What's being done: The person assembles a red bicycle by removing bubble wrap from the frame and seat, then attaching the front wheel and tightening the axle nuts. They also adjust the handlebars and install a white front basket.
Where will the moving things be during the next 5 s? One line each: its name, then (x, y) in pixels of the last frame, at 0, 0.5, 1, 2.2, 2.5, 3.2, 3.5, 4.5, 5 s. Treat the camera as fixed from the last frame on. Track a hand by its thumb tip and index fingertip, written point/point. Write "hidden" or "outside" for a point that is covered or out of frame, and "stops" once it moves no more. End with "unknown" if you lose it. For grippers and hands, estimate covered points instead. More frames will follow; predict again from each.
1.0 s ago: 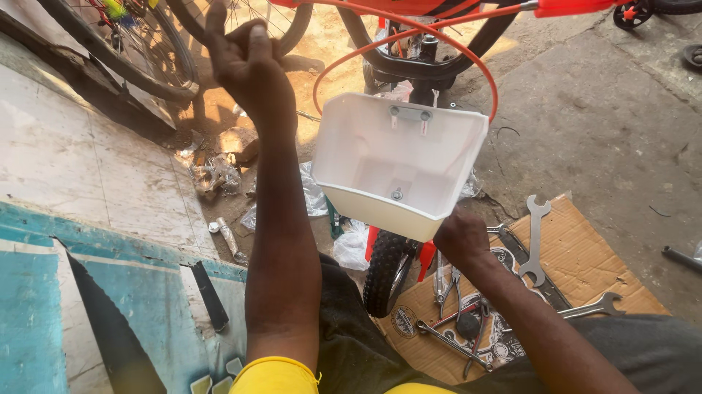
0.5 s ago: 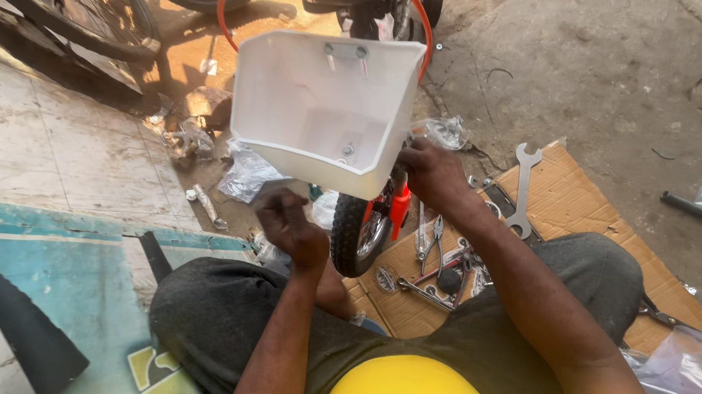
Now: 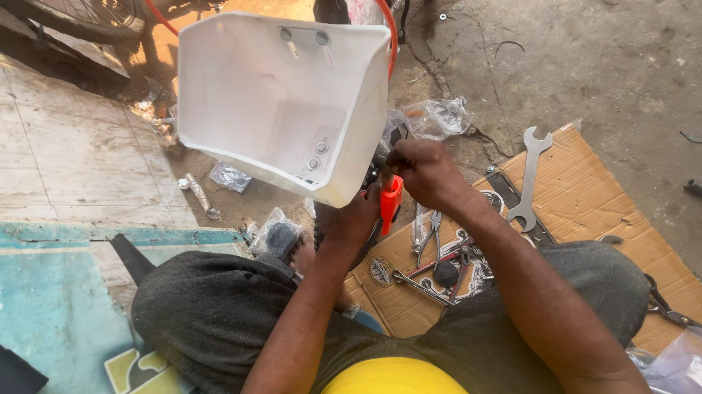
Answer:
red children's bicycle with white front basket: (356, 109) (341, 110) (343, 113) (345, 118) (346, 119) (345, 119) (345, 119) (344, 117) (346, 100)
left hand: (374, 180)/(362, 175) (350, 176)/(337, 147) (347, 175)/(347, 167) (347, 175)/(347, 166) (347, 175)/(348, 168) (349, 175)/(345, 168) (349, 176)/(346, 167) (350, 174)/(349, 166) (360, 184)/(326, 150)
right hand: (396, 164)/(398, 169) (368, 163)/(364, 163) (366, 162)/(360, 159) (368, 162)/(366, 160) (367, 163)/(364, 160) (366, 163)/(364, 161) (365, 163)/(364, 161) (360, 159)/(357, 154) (375, 168)/(380, 159)

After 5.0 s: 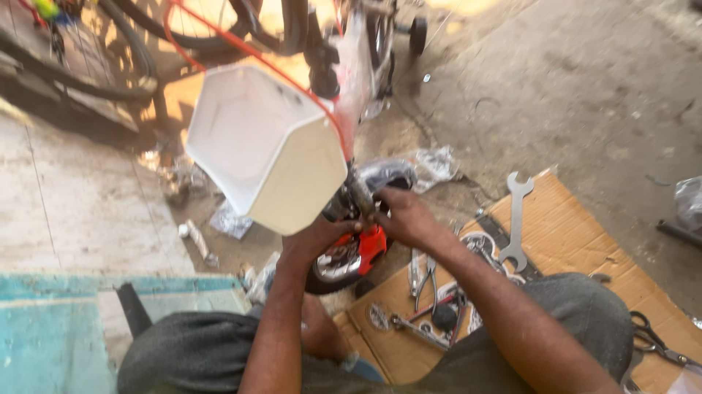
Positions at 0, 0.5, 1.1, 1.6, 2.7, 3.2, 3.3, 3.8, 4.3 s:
left hand: (360, 229)/(327, 197) (370, 219)/(359, 194) (358, 205)/(350, 188) (354, 204)/(348, 186) (351, 210)/(344, 190) (358, 209)/(347, 181) (357, 208)/(348, 186) stops
right hand: (373, 214)/(377, 205) (377, 207)/(378, 202) (367, 209)/(373, 207) (366, 212)/(370, 205) (366, 210)/(373, 209) (369, 211)/(377, 211) (369, 212)/(378, 211) (363, 214)/(363, 201) (358, 211)/(362, 204)

